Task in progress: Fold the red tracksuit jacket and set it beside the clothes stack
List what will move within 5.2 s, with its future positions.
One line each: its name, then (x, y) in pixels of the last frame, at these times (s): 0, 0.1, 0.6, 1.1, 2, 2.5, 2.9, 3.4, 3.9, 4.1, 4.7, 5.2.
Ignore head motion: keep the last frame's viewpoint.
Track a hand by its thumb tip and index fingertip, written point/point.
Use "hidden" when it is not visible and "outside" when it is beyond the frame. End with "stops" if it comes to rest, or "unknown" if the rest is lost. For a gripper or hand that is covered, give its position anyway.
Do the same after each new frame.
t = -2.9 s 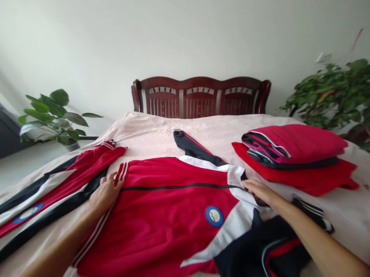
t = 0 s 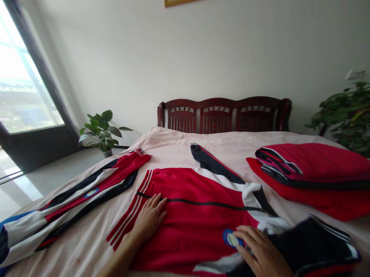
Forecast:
right hand: (237, 243)/(231, 234) (237, 243)/(231, 234) (237, 243)/(231, 233) (237, 244)/(232, 234) (238, 242)/(232, 234) outside/(191, 274) outside outside outside outside (244, 237)/(240, 221) (229, 192)/(224, 187)

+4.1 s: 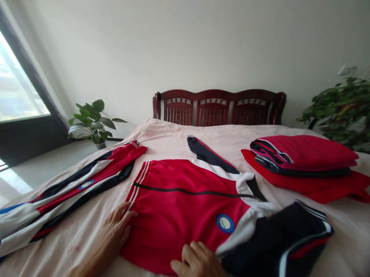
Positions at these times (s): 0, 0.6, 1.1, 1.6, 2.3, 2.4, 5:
red tracksuit jacket: (197, 212) (196, 210) (196, 206) (195, 202) (193, 200) (193, 201) (189, 192)
left hand: (128, 225)/(137, 217) (132, 222)/(135, 229) (183, 184)/(185, 183) (193, 198)/(197, 186) (169, 170)/(168, 165) (168, 171)/(167, 164) (132, 197)/(132, 201)
right hand: (179, 259)/(179, 265) (238, 220)/(235, 207) (225, 181)/(220, 177) (214, 172)/(215, 165) (202, 165)/(203, 159) (204, 164)/(205, 158) (254, 209)/(256, 209)

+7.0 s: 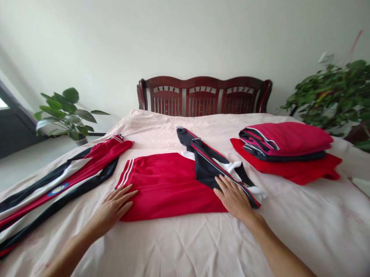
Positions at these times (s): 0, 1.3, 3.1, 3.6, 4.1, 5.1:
left hand: (131, 200)/(138, 191) (162, 191)/(165, 181) (114, 199)/(107, 194) (116, 195)/(111, 191) (113, 197)/(108, 184) (151, 199)/(156, 185)
right hand: (216, 189)/(216, 178) (193, 168)/(183, 166) (247, 204)/(238, 191) (235, 189)/(237, 194) (238, 190)/(240, 192) (221, 191)/(221, 178)

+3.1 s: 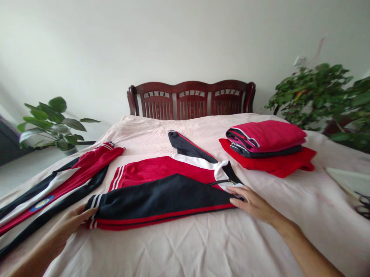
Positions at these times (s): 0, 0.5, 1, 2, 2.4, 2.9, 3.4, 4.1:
left hand: (102, 206)/(95, 202) (104, 203)/(99, 199) (101, 205)/(96, 192) (141, 204)/(146, 189) (141, 204)/(146, 190) (142, 204)/(147, 189) (141, 205)/(147, 190) (138, 206)/(141, 192)
right hand: (232, 199)/(225, 188) (222, 187)/(225, 191) (224, 187)/(226, 189) (210, 190)/(209, 177) (214, 189)/(213, 176) stops

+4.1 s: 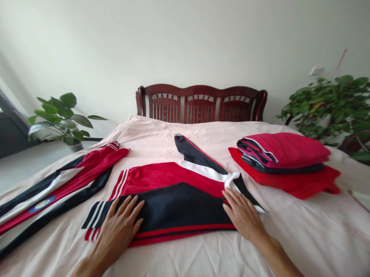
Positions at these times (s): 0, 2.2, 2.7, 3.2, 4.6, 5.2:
left hand: (140, 217)/(145, 202) (125, 187)/(131, 187) (167, 184)/(168, 180) (160, 175)/(165, 174) unknown
right hand: (225, 204)/(223, 191) (217, 161)/(215, 162) (216, 169)/(216, 168) unknown

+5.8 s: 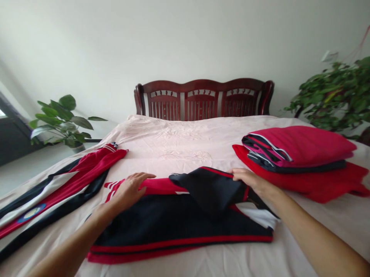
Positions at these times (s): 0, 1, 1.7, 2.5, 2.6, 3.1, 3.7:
red tracksuit jacket: (185, 212) (178, 210) (177, 218) (179, 216) stops
left hand: (145, 188)/(155, 179) (129, 212)/(127, 202) (126, 211)/(122, 215) (122, 209)/(119, 213) (121, 209)/(120, 212) (114, 201)/(118, 192) (114, 190)/(124, 188)
right hand: (233, 178)/(224, 173) (213, 198)/(214, 202) (208, 214)/(212, 214) (220, 212)/(224, 213) (220, 209)/(224, 212) (214, 204)/(210, 206) (203, 189)/(193, 189)

